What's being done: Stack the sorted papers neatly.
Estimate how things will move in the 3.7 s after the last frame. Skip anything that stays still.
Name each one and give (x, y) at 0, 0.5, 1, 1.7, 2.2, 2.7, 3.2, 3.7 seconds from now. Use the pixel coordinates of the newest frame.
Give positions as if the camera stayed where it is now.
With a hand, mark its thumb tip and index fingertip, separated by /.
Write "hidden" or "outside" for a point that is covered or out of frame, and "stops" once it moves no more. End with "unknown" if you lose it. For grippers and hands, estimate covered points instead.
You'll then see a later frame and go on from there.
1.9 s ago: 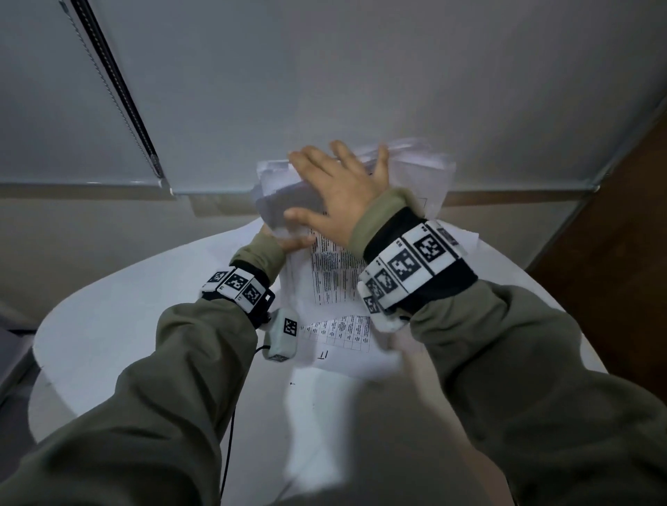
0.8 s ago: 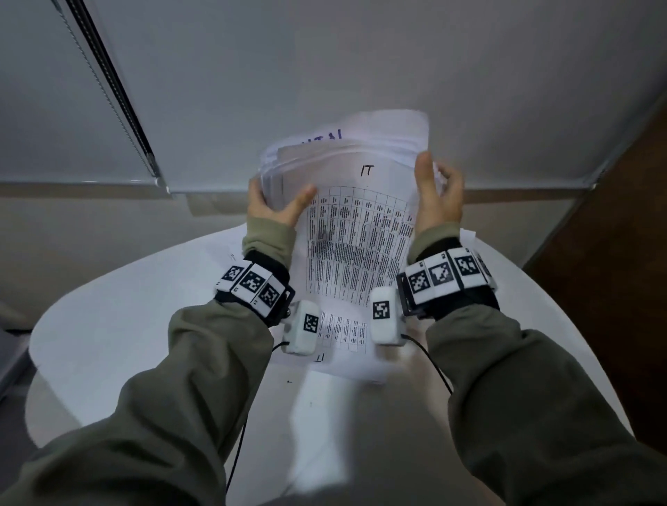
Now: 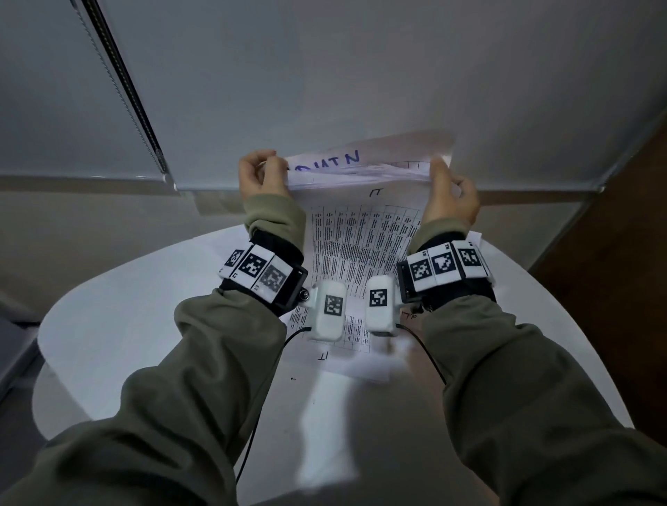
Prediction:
thick stack of printed papers: (360, 235) (364, 237) (368, 228) (360, 236) (352, 235) (359, 216) (361, 233) (350, 227)
left hand: (278, 163)/(276, 155) (344, 241)/(312, 200) (318, 237)/(314, 221) (314, 225)/(307, 213) (315, 243)/(297, 224) (320, 214)/(309, 217) (321, 237)/(310, 238) (312, 243)/(305, 242)
right hand: (435, 155)/(437, 176) (453, 156)/(446, 178) (309, 213)/(314, 157) (385, 241)/(424, 212) (382, 246)/(407, 241) (378, 231)/(384, 241) (379, 253)/(402, 260) (373, 245)/(388, 243)

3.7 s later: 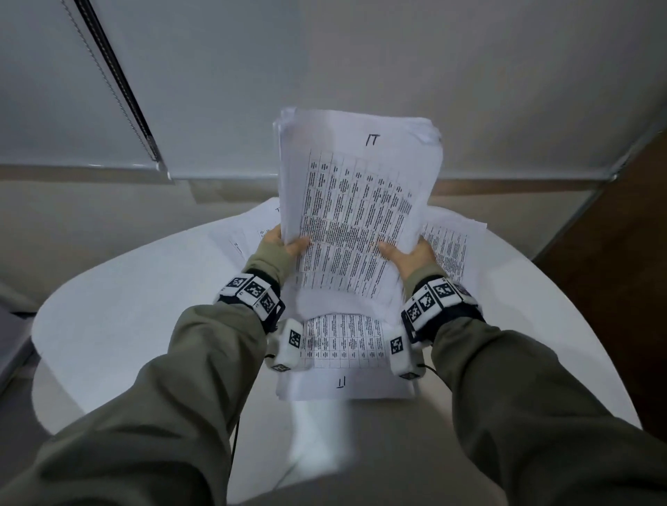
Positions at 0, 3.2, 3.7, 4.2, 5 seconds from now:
thick stack of printed papers: (352, 219) (290, 290) (295, 295) (289, 298) (243, 299)
printed sheets marked IT: (344, 342) (289, 287) (290, 298) (289, 371) (248, 361)
printed sheets marked admin: (453, 248) (400, 246) (395, 201) (293, 272) (236, 283)
printed sheets marked Task list: (250, 232) (250, 232) (250, 232) (278, 240) (300, 247)
left hand: (312, 236)/(305, 235) (251, 306)/(233, 300) (250, 302)/(244, 300) (246, 285)/(243, 307) (205, 304)/(192, 309)
right hand: (376, 238)/(392, 235) (416, 287)/(416, 281) (425, 228)/(424, 199) (337, 299)/(349, 266) (333, 270)/(351, 273)

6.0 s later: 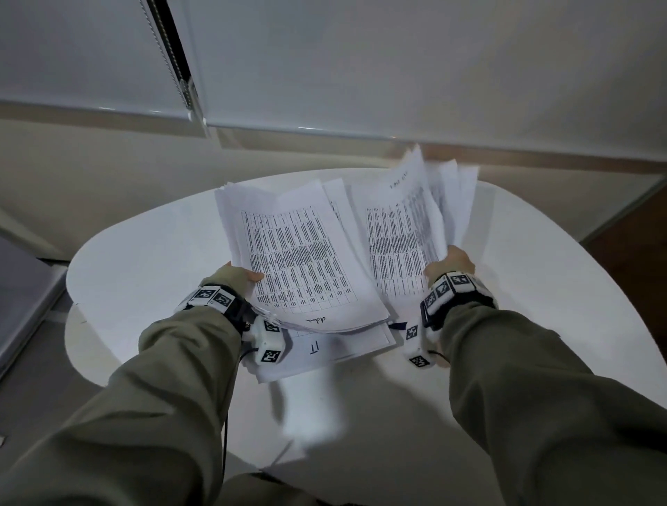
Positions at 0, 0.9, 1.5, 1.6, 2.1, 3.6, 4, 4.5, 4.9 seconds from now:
thick stack of printed papers: (295, 267) (351, 286) (343, 292) (343, 292) (351, 283) (474, 250) (480, 256) (468, 253) (490, 261)
printed sheets marked Task list: (398, 238) (367, 279) (346, 292) (346, 292) (350, 285) hidden hidden hidden hidden
left hand: (262, 276)/(246, 271) (322, 281)/(299, 266) (278, 313)/(296, 258) (279, 308)/(305, 264) (317, 280)/(298, 260) (445, 228)/(382, 200) (462, 255)/(410, 205) (414, 238)/(391, 206) unknown
right hand: (436, 266)/(435, 261) (396, 312)/(424, 262) (387, 307)/(409, 256) (393, 280)/(430, 251) (398, 276)/(428, 258) (659, 145)/(619, 170) (656, 148)/(651, 156) (660, 132)/outside (411, 234)/(421, 157)

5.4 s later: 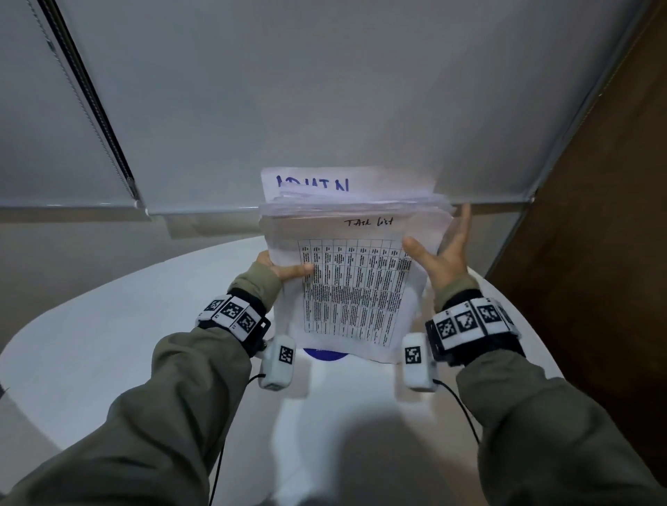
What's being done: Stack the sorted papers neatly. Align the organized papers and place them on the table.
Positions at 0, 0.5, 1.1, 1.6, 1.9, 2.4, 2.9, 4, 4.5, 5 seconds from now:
thick stack of printed papers: (352, 276) (355, 240) (356, 264) (338, 259) (362, 240) (350, 251) (349, 293) (345, 290) (353, 254) (354, 243)
left hand: (320, 263)/(300, 253) (318, 232)/(306, 225) (329, 256)/(299, 228) (339, 217)/(338, 193) (295, 214)/(283, 192) (281, 244)/(269, 238) (293, 289)/(266, 281) (357, 270)/(326, 182) (327, 233)/(307, 219) (332, 234)/(289, 230)
right hand: (394, 237)/(451, 203) (394, 223)/(415, 222) (383, 256)/(407, 257) (369, 230)/(372, 230) (423, 244)/(477, 241) (419, 253)/(431, 247) (405, 300)/(416, 297) (398, 287)/(406, 281) (412, 236)/(483, 211) (396, 231)/(417, 225)

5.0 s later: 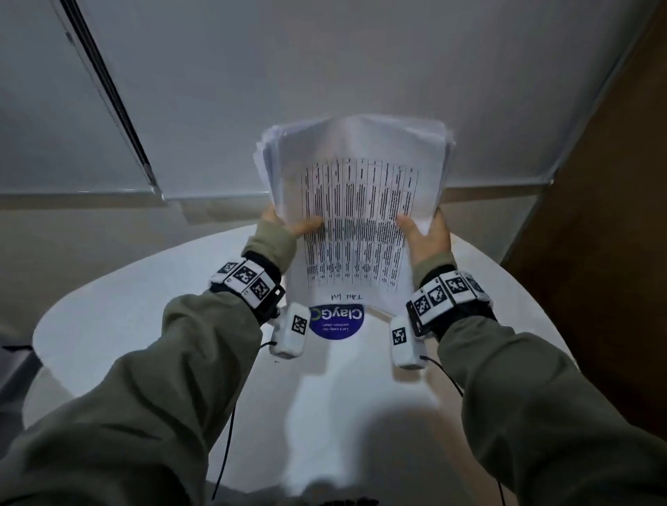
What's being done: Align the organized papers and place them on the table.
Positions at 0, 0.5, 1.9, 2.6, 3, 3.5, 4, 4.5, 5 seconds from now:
thick stack of printed papers: (356, 221) (360, 247) (344, 236) (341, 276) (342, 280) (339, 248) (345, 253) stops
left hand: (332, 211)/(293, 209) (343, 228)/(291, 212) (288, 203)/(274, 200) (279, 280)/(272, 269) (282, 289)/(272, 277) (335, 230)/(337, 194) (323, 217)/(295, 226) (319, 246)/(301, 233) (318, 249)/(297, 229)
right hand: (398, 209)/(422, 204) (389, 230)/(410, 221) (408, 247)/(419, 244) (401, 281)/(412, 280) (403, 283)/(417, 281) (377, 222)/(383, 208) (378, 219)/(391, 217) (370, 251)/(380, 253) (376, 254)/(385, 244)

